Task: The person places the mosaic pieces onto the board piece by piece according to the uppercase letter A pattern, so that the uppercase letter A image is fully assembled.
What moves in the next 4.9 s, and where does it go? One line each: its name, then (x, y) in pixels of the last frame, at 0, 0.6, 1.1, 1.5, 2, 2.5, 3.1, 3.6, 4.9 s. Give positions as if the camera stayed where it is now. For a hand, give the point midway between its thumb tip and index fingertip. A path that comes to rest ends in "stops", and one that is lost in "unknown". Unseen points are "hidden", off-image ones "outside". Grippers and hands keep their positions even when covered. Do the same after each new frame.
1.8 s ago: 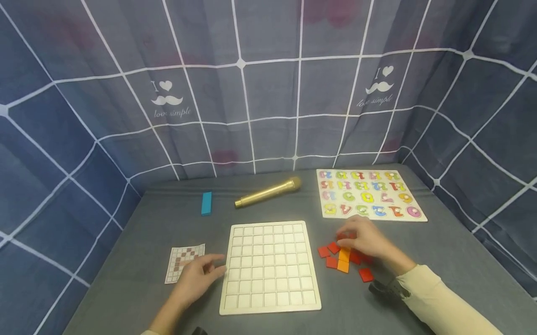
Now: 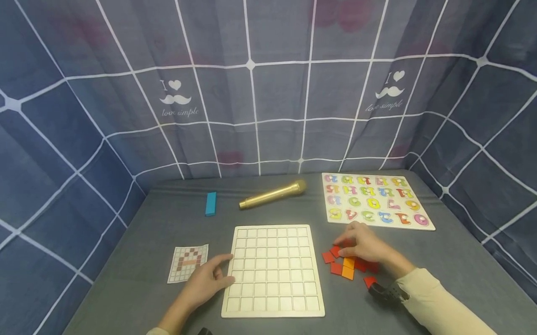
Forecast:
red square mosaic tile: (336, 251) (336, 251) (335, 250) (334, 245) (311, 238) (293, 232) (276, 231) (272, 232) (270, 233)
right hand: (337, 253) (337, 255) (337, 255) (336, 251) (311, 243) (292, 237) (275, 236) (271, 236) (319, 237)

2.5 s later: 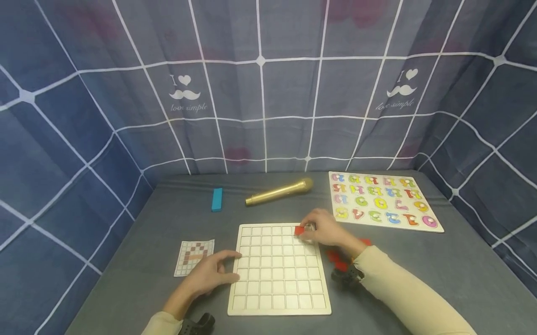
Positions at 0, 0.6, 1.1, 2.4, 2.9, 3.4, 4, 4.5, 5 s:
red square mosaic tile: (300, 230) (282, 229) (278, 229) stops
right hand: (299, 235) (281, 233) (277, 233) (325, 235) (374, 252) (367, 248) (366, 244) (371, 242) (373, 244)

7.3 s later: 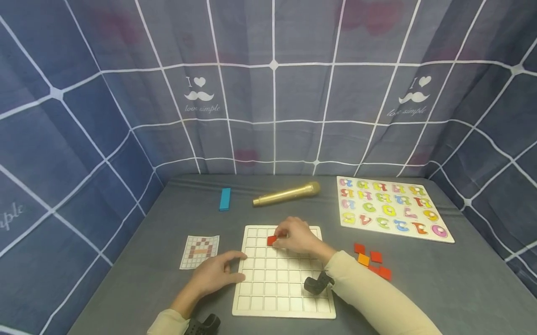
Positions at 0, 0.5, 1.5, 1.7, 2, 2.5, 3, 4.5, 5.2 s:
right hand: (272, 244) (271, 244) (270, 246) (270, 246) (284, 240) (364, 247) (376, 258) (383, 264) (381, 259)

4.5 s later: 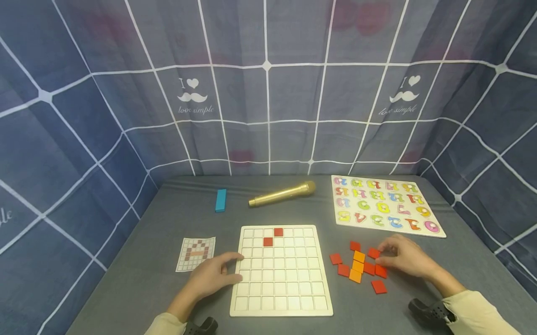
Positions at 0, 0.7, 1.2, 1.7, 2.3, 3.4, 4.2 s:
red square mosaic tile: (374, 253) (373, 249) (351, 244) (323, 242) (295, 240) (289, 241) (289, 241)
right hand: (378, 260) (376, 255) (354, 249) (325, 246) (298, 244) (290, 245) (290, 245)

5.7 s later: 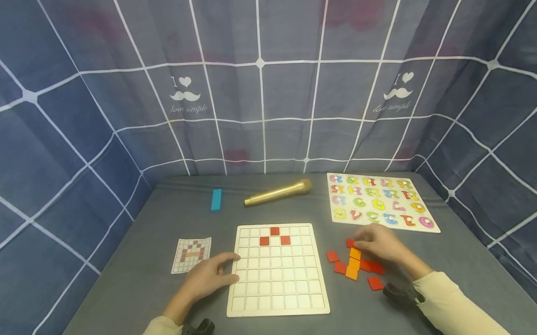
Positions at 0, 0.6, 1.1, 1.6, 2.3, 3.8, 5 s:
red square mosaic tile: (351, 243) (351, 243) (351, 243) (350, 242) (352, 241) (275, 248) (254, 251)
right hand: (354, 244) (355, 247) (354, 246) (352, 245) (355, 247) (276, 254) (255, 256)

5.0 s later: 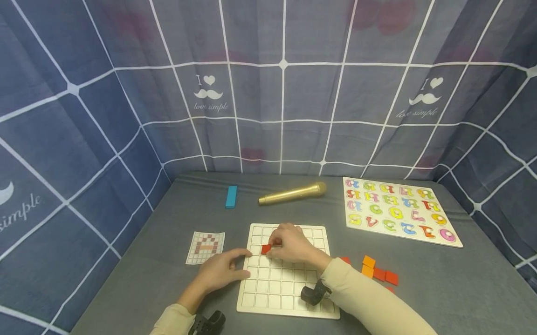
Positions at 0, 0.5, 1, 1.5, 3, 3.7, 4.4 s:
right hand: (267, 254) (267, 254) (266, 253) (266, 254) (345, 267) (343, 260) (347, 257)

